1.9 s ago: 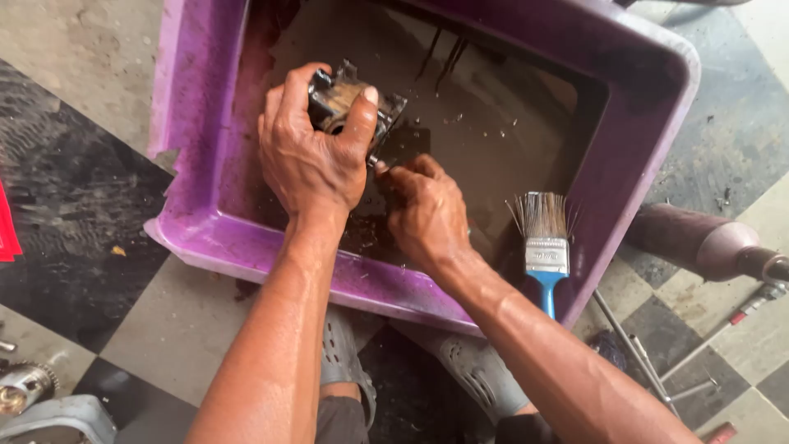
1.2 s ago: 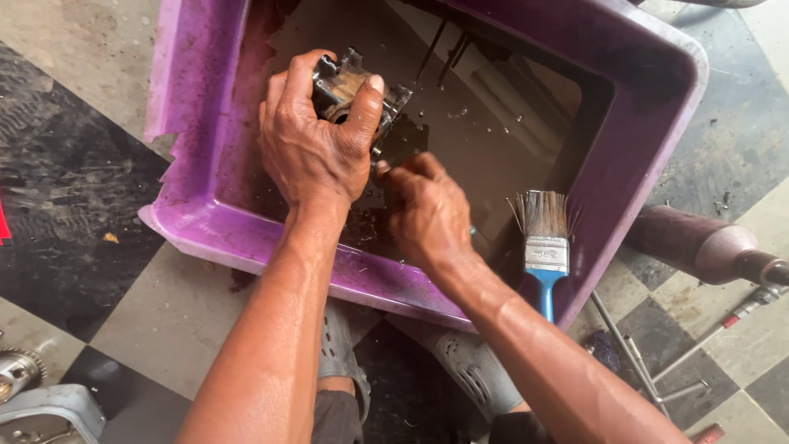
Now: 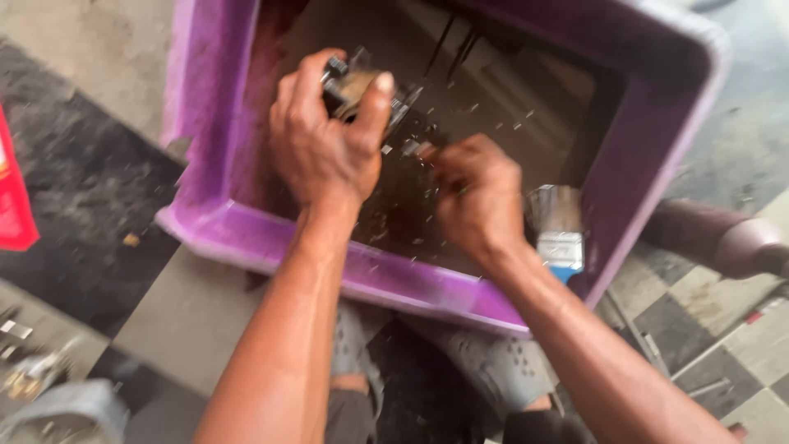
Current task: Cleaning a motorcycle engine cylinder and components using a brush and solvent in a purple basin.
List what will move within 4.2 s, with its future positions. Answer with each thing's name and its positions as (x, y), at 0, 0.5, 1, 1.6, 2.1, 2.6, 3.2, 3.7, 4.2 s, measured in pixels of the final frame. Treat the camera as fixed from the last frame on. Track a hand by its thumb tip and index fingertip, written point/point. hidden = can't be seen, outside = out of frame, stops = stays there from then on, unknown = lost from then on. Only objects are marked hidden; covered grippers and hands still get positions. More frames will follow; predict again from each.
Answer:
metal engine cylinder head: (362, 99) (364, 103) (360, 103) (341, 117) (344, 109) (350, 110) (348, 101) (347, 105) (358, 140)
blue-handled paintbrush: (560, 253) (560, 253) (560, 253) (560, 253) (560, 253) (560, 253) (560, 253) (560, 253) (545, 269)
small green-handled screwdriver: (469, 183) (423, 198) (556, 242) (727, 300) stops
left hand: (388, 80)/(336, 56) (389, 84)/(340, 63) (386, 84)/(336, 59) (358, 104)/(310, 64) (367, 100)/(319, 63) (376, 103)/(327, 63) (380, 95)/(327, 55) (385, 176)/(264, 42) (354, 167)/(303, 88)
right hand: (454, 180)/(431, 165) (411, 193)/(389, 173) (573, 241)/(559, 214) (435, 237)/(480, 164) (414, 182)/(372, 139) (396, 216)/(370, 171) (452, 165)/(374, 137) (575, 244)/(519, 208) (527, 277)/(519, 233)

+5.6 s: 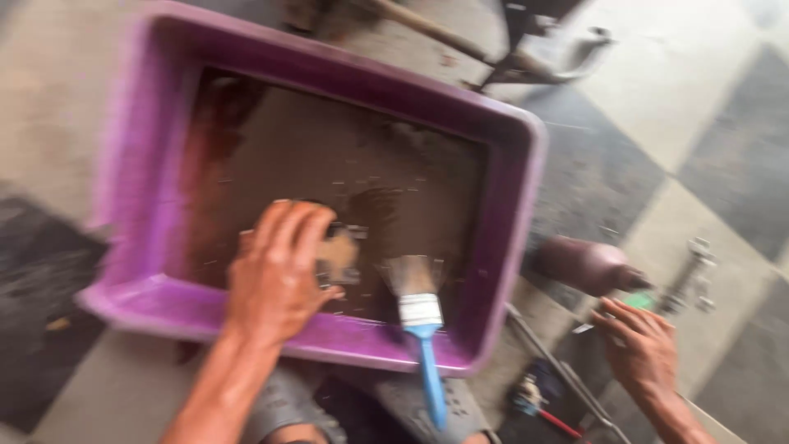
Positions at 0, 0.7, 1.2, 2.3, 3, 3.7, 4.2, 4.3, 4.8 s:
metal engine cylinder head: (323, 250) (342, 233) (338, 233) (340, 233) (343, 237) (346, 238) (352, 235) (350, 239) (347, 239)
small green-handled screwdriver: (626, 307) (417, 275) (398, 291) (396, 274) (397, 279) (405, 284) (402, 289) (406, 282) (403, 279)
left hand: (332, 293)/(321, 212) (359, 257)/(331, 194) (358, 255)/(328, 193) (338, 248)/(332, 195) (358, 266)/(332, 200) (360, 269)/(336, 203) (347, 256)/(338, 200) (354, 267)/(335, 201) (353, 268)/(335, 203)
right hand: (602, 332)/(595, 317) (396, 262)/(384, 239) (385, 267)/(371, 251) (387, 243)/(375, 232) (386, 265)/(374, 255) (377, 257)/(374, 255) (377, 250)/(371, 241) (377, 265)/(371, 260) (378, 263)/(371, 262)

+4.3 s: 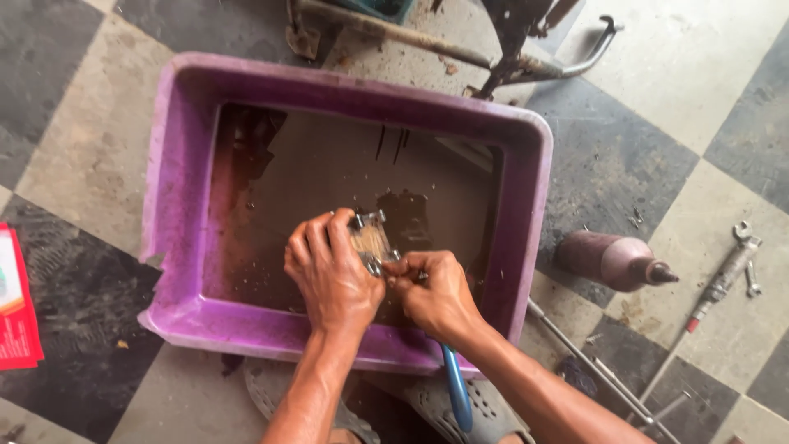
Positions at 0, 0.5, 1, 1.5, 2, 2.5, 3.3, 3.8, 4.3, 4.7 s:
small green-handled screwdriver: (419, 281) (416, 279) (412, 278) (404, 267) (419, 295) (422, 289) (414, 278) (404, 272) stops
left hand: (370, 270)/(346, 209) (369, 270)/(347, 210) (372, 271)/(350, 209) (370, 261)/(354, 209) (376, 268)/(352, 209) (385, 268)/(351, 209) stops
right hand: (391, 266)/(386, 263) (393, 264)/(386, 264) (392, 261)/(384, 258) (393, 259)/(385, 248) (411, 298)/(390, 262) (409, 288)/(396, 255) (414, 289)/(394, 258) (400, 284)/(385, 250) (393, 277)/(379, 244) (394, 264)/(380, 233)

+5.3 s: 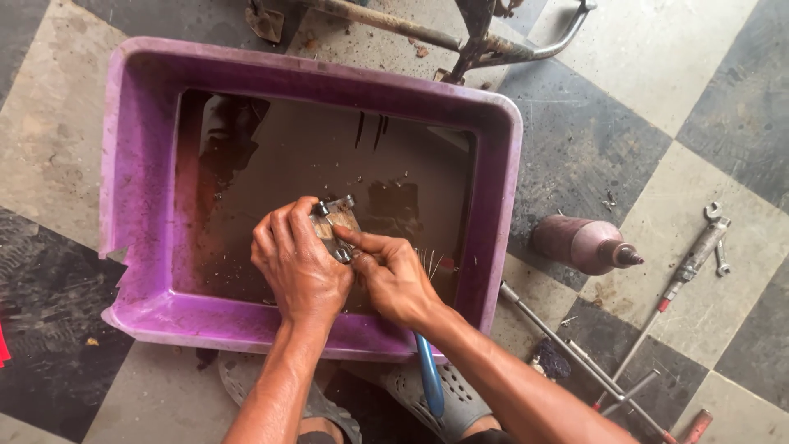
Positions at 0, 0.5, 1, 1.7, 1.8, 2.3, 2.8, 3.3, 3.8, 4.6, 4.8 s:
small green-handled screwdriver: (364, 255) (372, 246) (366, 253) (372, 255) (371, 255) (370, 249) (385, 262) (402, 262) (403, 264) (398, 260) (408, 256)
left hand: (342, 248)/(312, 199) (358, 253)/(314, 201) (342, 244)/(314, 200) (352, 247)/(312, 201) (349, 245)/(313, 199) (342, 230)/(307, 193) (359, 241)/(311, 197) (361, 244)/(311, 193) (347, 242)/(313, 194) (355, 245)/(313, 187) (347, 244)/(327, 192)
right hand: (358, 258)/(337, 229) (372, 253)/(346, 222) (367, 253)/(352, 222) (369, 250)/(364, 215) (370, 252)/(362, 218) (367, 240)/(353, 205) (385, 259)/(364, 234) (399, 262)/(375, 242) (393, 270)/(367, 251) (405, 258)/(375, 240) (407, 258)/(377, 247)

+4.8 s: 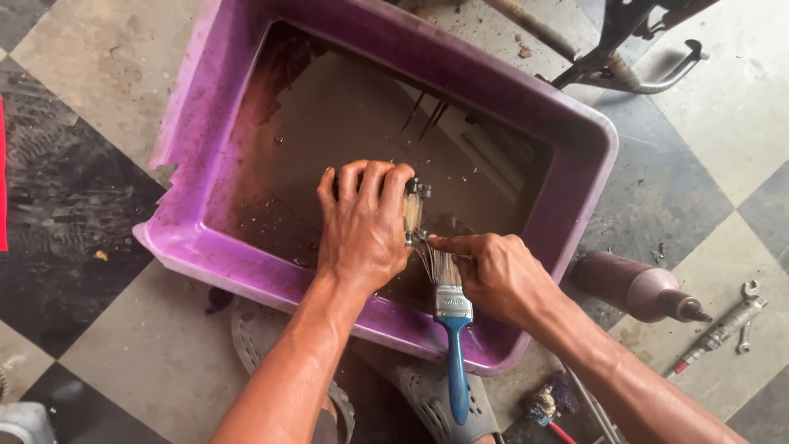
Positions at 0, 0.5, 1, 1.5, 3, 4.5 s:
metal engine cylinder head: (402, 212) (402, 219) (405, 221) (405, 219) (410, 227) (413, 219)
small green-handled screwdriver: (466, 257) (459, 265) (460, 251) (461, 242) (431, 301) (428, 295)
left hand: (406, 230)/(408, 171) (399, 250)/(414, 179) (400, 251)/(416, 181) (400, 254)/(414, 183) (416, 248)/(424, 187) (396, 250)/(419, 186)
right hand: (466, 259)/(433, 240) (462, 269)/(429, 245) (456, 244)/(437, 222) (457, 243)/(438, 241) (430, 283)/(419, 250) (415, 282)/(406, 256)

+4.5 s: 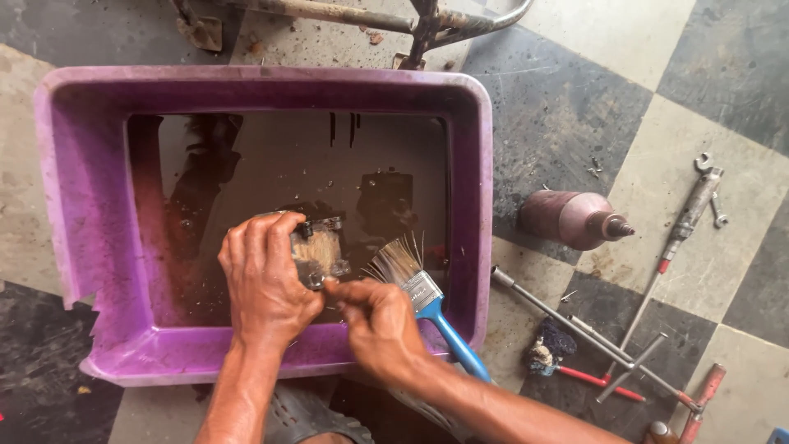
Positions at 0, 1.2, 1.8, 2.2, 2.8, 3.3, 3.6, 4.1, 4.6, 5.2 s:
small green-handled screwdriver: (364, 311) (368, 291) (368, 291) (365, 291) (366, 272) (413, 266) (392, 258) (395, 262) (414, 292) (393, 262)
left hand: (314, 282)/(298, 218) (338, 275)/(295, 216) (327, 277)/(298, 216) (329, 277)/(296, 215) (327, 267)/(298, 215) (331, 276)/(292, 212) (320, 269)/(288, 216) (318, 271)/(293, 217) (322, 277)/(289, 216) (313, 271)/(286, 215)
right hand: (346, 305)/(330, 282) (362, 281)/(347, 283) (359, 286)/(339, 280) (339, 292)/(327, 281) (344, 264)/(329, 257) (387, 268)/(366, 264) (366, 268)/(347, 267) (370, 264)/(350, 264) (383, 291)/(377, 281) (366, 269)/(347, 268)

